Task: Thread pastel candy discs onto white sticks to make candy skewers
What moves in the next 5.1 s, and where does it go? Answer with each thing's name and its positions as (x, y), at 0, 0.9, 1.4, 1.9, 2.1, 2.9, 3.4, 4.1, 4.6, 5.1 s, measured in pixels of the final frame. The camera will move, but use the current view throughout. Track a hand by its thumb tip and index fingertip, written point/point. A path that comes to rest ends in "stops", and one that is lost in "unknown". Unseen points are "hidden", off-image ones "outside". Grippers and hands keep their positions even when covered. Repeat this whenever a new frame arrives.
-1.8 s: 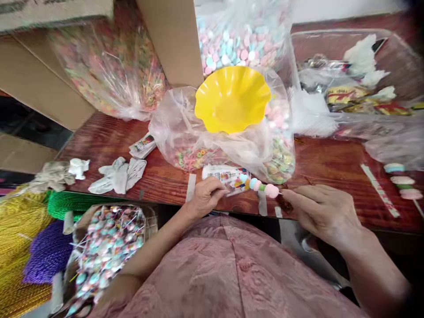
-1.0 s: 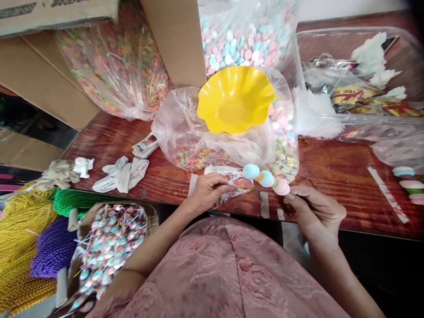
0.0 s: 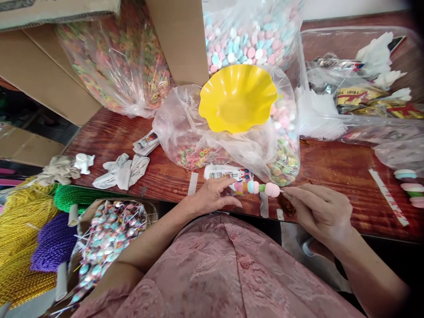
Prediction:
pastel candy skewer: (258, 188) (242, 192) (247, 184) (247, 185) (245, 187) (241, 186) (238, 185) (224, 179) (230, 176) (234, 175)
clear printed candy wrapper: (230, 185) (228, 187) (228, 184) (226, 184) (226, 185) (225, 179) (225, 174) (211, 150) (213, 154) (221, 155)
left hand: (241, 204)/(239, 190) (239, 203)/(242, 190) (221, 189)/(226, 187) (230, 193)/(232, 193) (235, 197)/(235, 194) (229, 187)/(225, 177) (234, 192)/(235, 166) (217, 149)/(220, 164) (211, 151)/(230, 167) (217, 154)/(234, 158)
right hand: (289, 197)/(277, 197) (270, 193)/(261, 198) (271, 190)/(263, 192) (275, 190)/(266, 191) (275, 195)/(263, 197) (272, 195)/(259, 195) (252, 195)/(249, 199) (236, 192)/(237, 169) unknown

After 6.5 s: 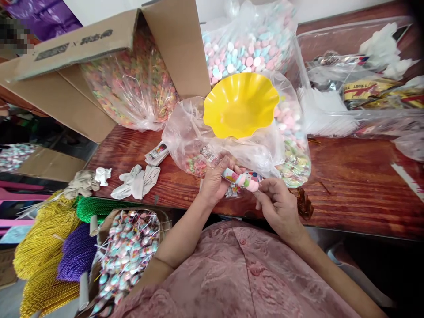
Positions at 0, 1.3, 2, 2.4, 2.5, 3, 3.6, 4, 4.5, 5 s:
pastel candy skewer: (244, 180) (236, 179) (234, 179) (229, 177) (226, 176) (224, 174) (222, 175) stops
clear printed candy wrapper: (227, 171) (222, 159) (216, 164) (219, 166) (215, 164) (214, 166) (212, 164) (212, 166) stops
left hand: (232, 156)/(229, 156) (227, 161)/(237, 172) (226, 154)/(225, 168) (224, 154)/(230, 173) (218, 151)/(225, 169) (216, 151)/(225, 169) (218, 158)/(220, 170) (223, 158)/(225, 172) (207, 149)/(216, 155) (197, 149)/(205, 161)
right hand: (256, 191)/(256, 189) (244, 192)/(247, 193) (242, 189)/(247, 192) (238, 187)/(239, 192) (239, 188)/(238, 190) (242, 190)/(245, 199) (240, 191)/(245, 204) (242, 191)/(240, 195) (244, 184)/(246, 193) (249, 188)/(247, 195)

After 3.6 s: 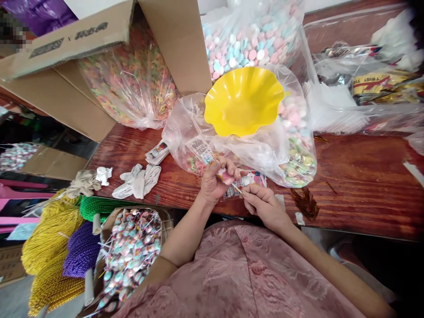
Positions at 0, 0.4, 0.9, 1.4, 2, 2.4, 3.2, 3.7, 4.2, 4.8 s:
pastel candy skewer: (224, 175) (225, 175) (221, 170) (222, 172) (222, 172) (224, 173) (236, 167) (236, 168) (226, 169) (243, 194)
clear printed candy wrapper: (213, 164) (214, 166) (212, 167) (213, 168) (212, 167) (215, 166) (234, 167) (234, 168) (225, 172) (242, 196)
left hand: (220, 158)/(222, 170) (225, 157)/(227, 171) (209, 148)/(218, 155) (198, 148)/(206, 160) (201, 149)/(213, 164) (218, 151)/(223, 168) (250, 197)/(252, 190) (238, 158)/(237, 169) (224, 153)/(226, 159) (249, 182)/(251, 184)
right hand: (242, 192)/(248, 204) (245, 191)/(243, 195) (247, 185)/(249, 193) (253, 188)/(250, 195) (241, 184)/(245, 193) (243, 189)/(242, 195) (266, 165)/(263, 171) (243, 155)/(239, 159) (226, 174)/(227, 168) (251, 187)/(247, 191)

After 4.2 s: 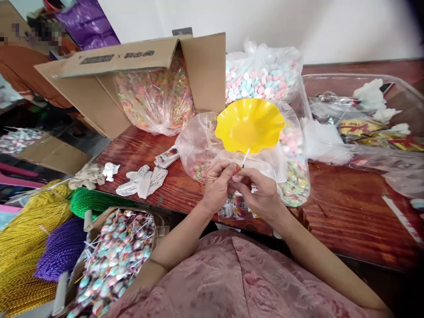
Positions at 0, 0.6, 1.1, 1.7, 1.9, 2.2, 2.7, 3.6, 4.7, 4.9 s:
pastel candy skewer: (236, 178) (247, 204) (251, 200) (258, 205) (254, 210) (256, 218) (239, 207) (244, 211) (255, 203) (252, 203)
clear printed candy wrapper: (235, 181) (246, 205) (249, 204) (257, 210) (251, 215) (254, 225) (237, 210) (240, 214) (252, 205) (250, 206)
gold twist tie: hidden hidden hidden hidden hidden hidden hidden hidden (326, 206) (260, 196)
left hand: (237, 164)/(236, 171) (254, 193)/(255, 195) (253, 196)/(257, 193) (265, 196)/(262, 205) (263, 200)/(260, 205) (262, 207)/(260, 211) (258, 197)/(247, 204) (258, 208)/(251, 212) (266, 199)/(263, 202) (261, 198)/(265, 202)
right hand: (235, 184)/(237, 178) (254, 198)/(251, 201) (254, 197)/(252, 202) (261, 191)/(262, 193) (258, 196)/(259, 187) (258, 197)/(259, 200) (262, 192)/(266, 185) (267, 205)/(256, 203) (312, 203)/(310, 206) (266, 201)/(256, 199)

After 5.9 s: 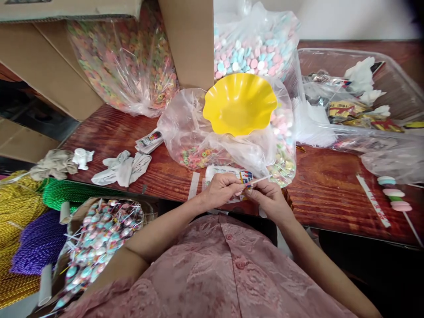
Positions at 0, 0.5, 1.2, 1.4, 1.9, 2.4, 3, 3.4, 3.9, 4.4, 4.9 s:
pastel candy skewer: (235, 190) (225, 215) (225, 192) (245, 191) (239, 164) (206, 178) hidden hidden hidden hidden hidden
pastel candy skewer: (395, 195) (395, 195) (395, 195) (395, 195) (395, 195) (395, 195) (395, 195) (395, 195) (395, 195) (342, 180) (306, 183)
clear printed candy wrapper: (231, 192) (221, 215) (222, 186) (246, 194) (238, 160) (207, 174) hidden hidden hidden hidden hidden
gold twist tie: (248, 187) (244, 204) (236, 209) (242, 176) (242, 175) hidden hidden hidden hidden hidden hidden
left hand: (248, 188)/(240, 197) (239, 218)/(238, 216) (226, 195)/(227, 183) (243, 230)/(250, 233) (238, 170)/(239, 152) (213, 188)/(215, 175) (192, 205)/(197, 203) (226, 190)/(237, 187) (226, 186)/(227, 189) (224, 184)/(224, 190) (225, 180)/(225, 185)
right hand: (244, 190)/(244, 193) (253, 220)/(238, 220) (243, 205)/(237, 211) (247, 179)/(248, 188) (244, 174)/(244, 180) (205, 197)/(209, 202) (234, 197)/(228, 201) (305, 205)/(298, 205) unknown

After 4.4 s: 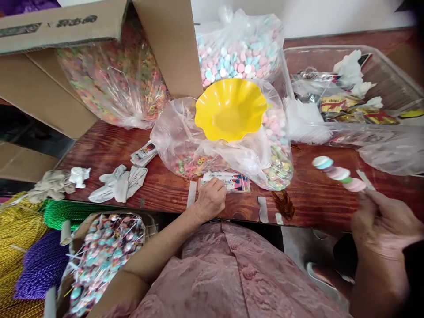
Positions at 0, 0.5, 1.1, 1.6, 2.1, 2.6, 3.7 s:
pastel candy skewer: (342, 176) (305, 182) (301, 184) (266, 192) (269, 195) (259, 202) (243, 197)
clear printed candy wrapper: (229, 183) (229, 183) (229, 183) (231, 186) (230, 188) (232, 188) (238, 192)
left hand: (222, 191)/(222, 196) (222, 186)/(223, 191) (223, 186)/(222, 192) (223, 189)/(226, 193) (225, 191)/(220, 192) (228, 195)/(223, 198) (227, 196)/(233, 195)
right hand: (352, 192)/(352, 189) (325, 195)/(323, 196) (322, 198)/(319, 198) (289, 202)/(285, 201) (293, 205)/(290, 205) (291, 210)/(283, 209) (282, 209)/(266, 206)

